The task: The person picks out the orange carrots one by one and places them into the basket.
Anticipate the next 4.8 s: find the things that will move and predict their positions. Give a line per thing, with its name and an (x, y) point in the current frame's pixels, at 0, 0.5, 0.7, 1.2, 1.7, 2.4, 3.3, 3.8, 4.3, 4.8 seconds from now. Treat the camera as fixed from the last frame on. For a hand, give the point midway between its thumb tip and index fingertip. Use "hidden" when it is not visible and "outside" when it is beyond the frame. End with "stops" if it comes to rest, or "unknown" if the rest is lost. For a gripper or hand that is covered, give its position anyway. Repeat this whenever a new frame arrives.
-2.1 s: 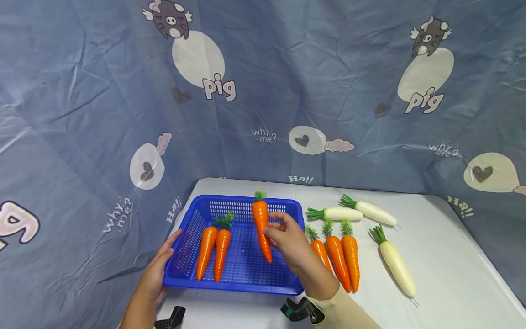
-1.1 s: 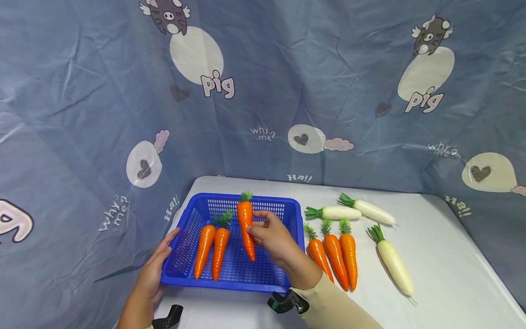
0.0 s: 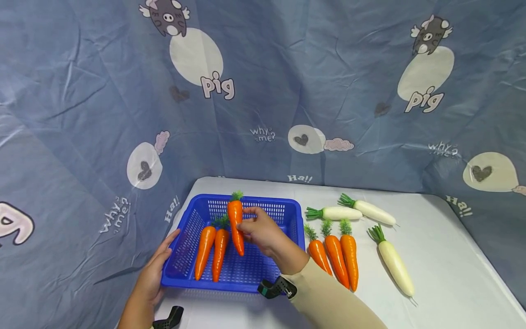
deep orange carrot: (236, 225) (235, 229) (235, 234) (237, 239) (236, 241) (235, 252) stops
right hand: (234, 219) (232, 225) (232, 228) (233, 233) (235, 232) (230, 235) (230, 239) (234, 243) (243, 244) (251, 244)

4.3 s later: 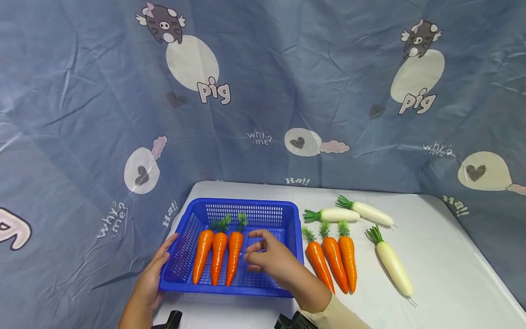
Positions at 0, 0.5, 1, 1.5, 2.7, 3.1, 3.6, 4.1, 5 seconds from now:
right hand: (241, 246) (248, 246) (258, 243) (268, 241) (296, 246) (303, 248) (313, 251) (321, 250) (338, 251)

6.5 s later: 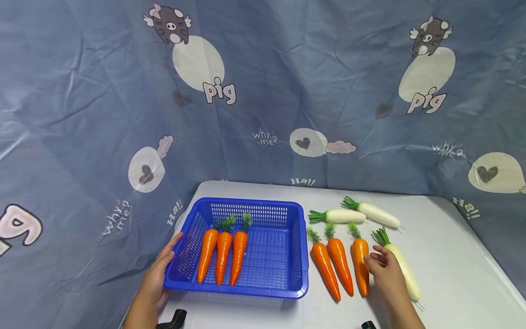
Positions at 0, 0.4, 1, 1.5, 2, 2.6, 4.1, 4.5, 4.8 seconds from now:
light orange carrot: (361, 263) (361, 264) (361, 263) (362, 263) (364, 263) (365, 263) (352, 259) (348, 257) (347, 255)
right hand: (364, 250) (359, 250) (357, 252) (358, 253) (359, 253) (360, 254) (348, 252) (344, 248) (343, 247)

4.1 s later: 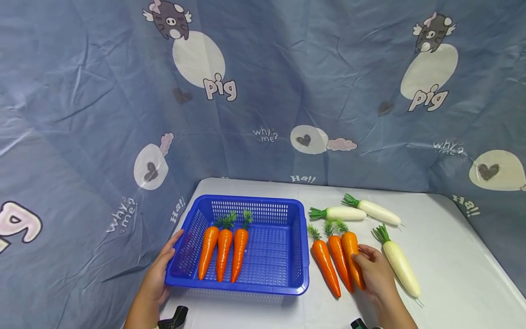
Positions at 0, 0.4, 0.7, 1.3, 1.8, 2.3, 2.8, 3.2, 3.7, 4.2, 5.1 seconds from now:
light orange carrot: (353, 257) (349, 254) (347, 252) (334, 252) (325, 252) (317, 248) (309, 245) (298, 242) (287, 239) (279, 237) (261, 239)
right hand: (349, 249) (345, 246) (344, 245) (330, 244) (320, 243) (312, 238) (304, 236) (294, 232) (284, 228) (276, 226) (258, 229)

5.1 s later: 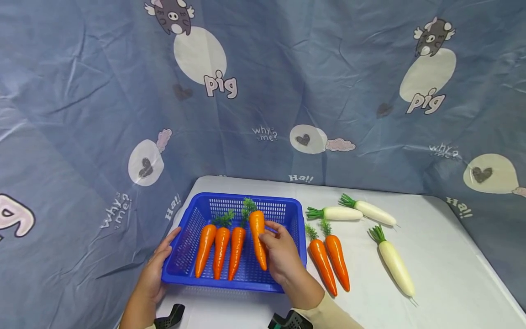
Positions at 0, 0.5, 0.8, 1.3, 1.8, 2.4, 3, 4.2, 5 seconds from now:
light orange carrot: (259, 238) (257, 238) (259, 239) (261, 253) (264, 253) stops
right hand: (256, 228) (255, 228) (256, 229) (258, 229) (257, 230) (251, 233) (250, 233) (264, 239) (282, 232)

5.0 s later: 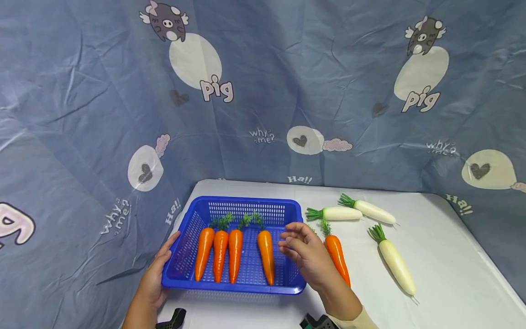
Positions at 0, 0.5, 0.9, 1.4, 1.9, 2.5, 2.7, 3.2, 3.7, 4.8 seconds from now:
right hand: (280, 233) (290, 233) (297, 233) (304, 237) (311, 239) (319, 240) (320, 240) (326, 240) (334, 242) (342, 246)

